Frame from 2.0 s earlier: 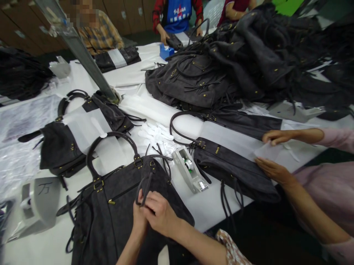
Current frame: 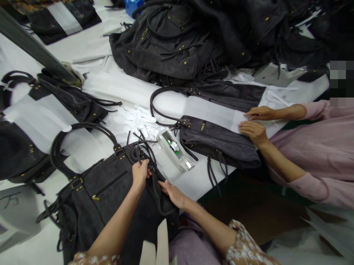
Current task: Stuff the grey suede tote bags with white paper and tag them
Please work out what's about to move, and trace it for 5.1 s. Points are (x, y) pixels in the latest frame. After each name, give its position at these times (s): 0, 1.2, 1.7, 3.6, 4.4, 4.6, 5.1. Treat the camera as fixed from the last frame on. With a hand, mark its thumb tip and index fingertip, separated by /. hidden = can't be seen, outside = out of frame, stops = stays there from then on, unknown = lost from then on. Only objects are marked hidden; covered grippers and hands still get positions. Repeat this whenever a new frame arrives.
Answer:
dark grey suede tote bag: (117, 212) (116, 210) (119, 212) (121, 202) (108, 205) (81, 233) (74, 240)
left hand: (148, 159)/(147, 164) (156, 171)/(152, 159) (143, 165)/(134, 154) (169, 177)/(157, 161) (110, 213)/(112, 204) (43, 260)/(50, 249) (52, 256)/(70, 250)

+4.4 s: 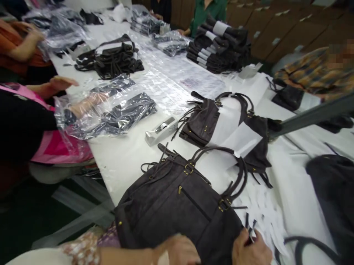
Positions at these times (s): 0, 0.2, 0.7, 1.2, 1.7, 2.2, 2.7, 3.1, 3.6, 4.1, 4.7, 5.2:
dark grey suede tote bag: (180, 217) (168, 212) (163, 205) (165, 202) (164, 199) (166, 199) (166, 196) (164, 192) (164, 201) (160, 204) (173, 202) (180, 206)
left hand: (188, 244)/(192, 238) (146, 178)/(149, 175) (144, 178)/(144, 187) (155, 179)/(152, 182) (169, 169)/(175, 170) (164, 168)/(169, 167) (143, 146)/(143, 146) (153, 188)/(155, 185) (135, 175)/(143, 185) (130, 191)/(131, 200) (147, 186)/(149, 180) (144, 187)/(144, 188)
right hand: (240, 225)/(250, 223) (196, 190)/(197, 185) (160, 164)/(160, 172) (180, 176)/(175, 187) (168, 177)/(162, 183) (160, 172)/(159, 170) (162, 172)/(162, 172) (150, 173)/(156, 172) (157, 167)/(165, 168) (156, 167)/(165, 167) (156, 162)/(162, 159) (158, 156)/(164, 158)

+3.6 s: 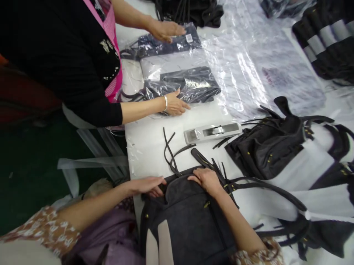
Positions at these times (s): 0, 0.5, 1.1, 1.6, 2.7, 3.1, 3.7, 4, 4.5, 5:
dark grey suede tote bag: (187, 225) (182, 226) (194, 228) (197, 231) (192, 232) (180, 236) (171, 256) outside outside (177, 263)
left hand: (164, 178)/(166, 187) (153, 190)/(151, 199) (169, 189)/(172, 182) (165, 187)/(163, 186) (164, 193)/(178, 194) (164, 194)/(175, 191) (160, 203)/(171, 191) (131, 214)/(150, 214) (148, 204)/(151, 202) (139, 249)/(154, 232)
right hand: (188, 175)/(194, 178) (186, 175)/(195, 177) (189, 171)/(196, 167) (193, 163)/(196, 165) (203, 162)/(205, 161) outside/(241, 253) outside outside outside outside

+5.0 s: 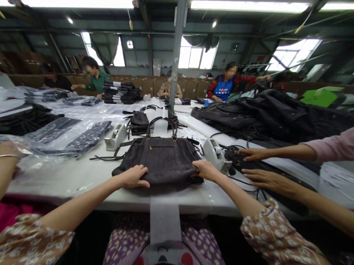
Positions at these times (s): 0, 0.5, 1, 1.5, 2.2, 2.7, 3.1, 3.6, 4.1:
left hand: (150, 185)/(147, 175) (151, 168)/(146, 165) (127, 163)/(120, 161) (130, 170)/(126, 166) (126, 176)/(131, 159) (138, 171)/(136, 165) (141, 166)/(139, 160) (135, 169)/(136, 163) (132, 168)/(136, 164)
right hand: (193, 175)/(196, 170) (179, 174)/(183, 163) (178, 164)/(184, 163) (179, 167)/(184, 164) (157, 178)/(164, 169) (157, 170)/(158, 163) (158, 167)/(160, 162) (142, 183)/(135, 171) (141, 180)/(137, 175)

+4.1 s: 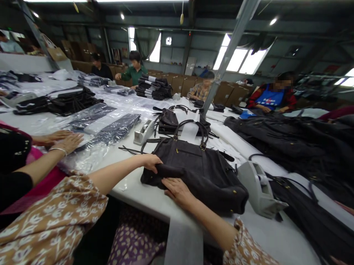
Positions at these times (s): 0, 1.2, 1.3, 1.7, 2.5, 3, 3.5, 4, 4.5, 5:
dark grey suede tote bag: (189, 166) (190, 169) (191, 169) (188, 169) (189, 170) (192, 168) (196, 172) (197, 170) (201, 172) (196, 171)
left hand: (156, 172)/(161, 169) (163, 180)/(169, 171) (172, 183)/(175, 177) (171, 185)/(178, 178) (172, 183)/(176, 178) (166, 179)/(171, 177) (170, 179)/(172, 178) (189, 188)/(187, 179) (202, 184)/(196, 180) (200, 186)/(193, 183)
right hand: (165, 191)/(161, 182) (196, 189)/(198, 184) (194, 164)/(194, 161) (187, 154)/(189, 148) (224, 215)/(221, 195) (222, 196)/(229, 192) (222, 202)/(224, 197) (218, 195)/(225, 193) (234, 213)/(221, 204) (246, 212)/(240, 204)

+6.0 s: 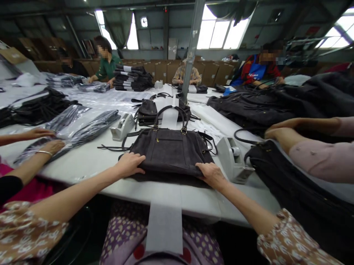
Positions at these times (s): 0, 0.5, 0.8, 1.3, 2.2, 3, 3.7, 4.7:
left hand: (144, 172)/(143, 164) (137, 166)/(135, 160) (133, 166)/(136, 164) (158, 171)/(157, 163) (144, 166)/(144, 166) (138, 160)/(142, 158) (127, 167)/(136, 159) (147, 175)/(153, 163)
right hand: (196, 174)/(196, 167) (193, 172)/(195, 166) (194, 169)/(197, 170) (193, 170)/(197, 169) (183, 169)/(184, 170) (181, 163)/(182, 164) (191, 174)/(183, 168) (208, 175)/(202, 170)

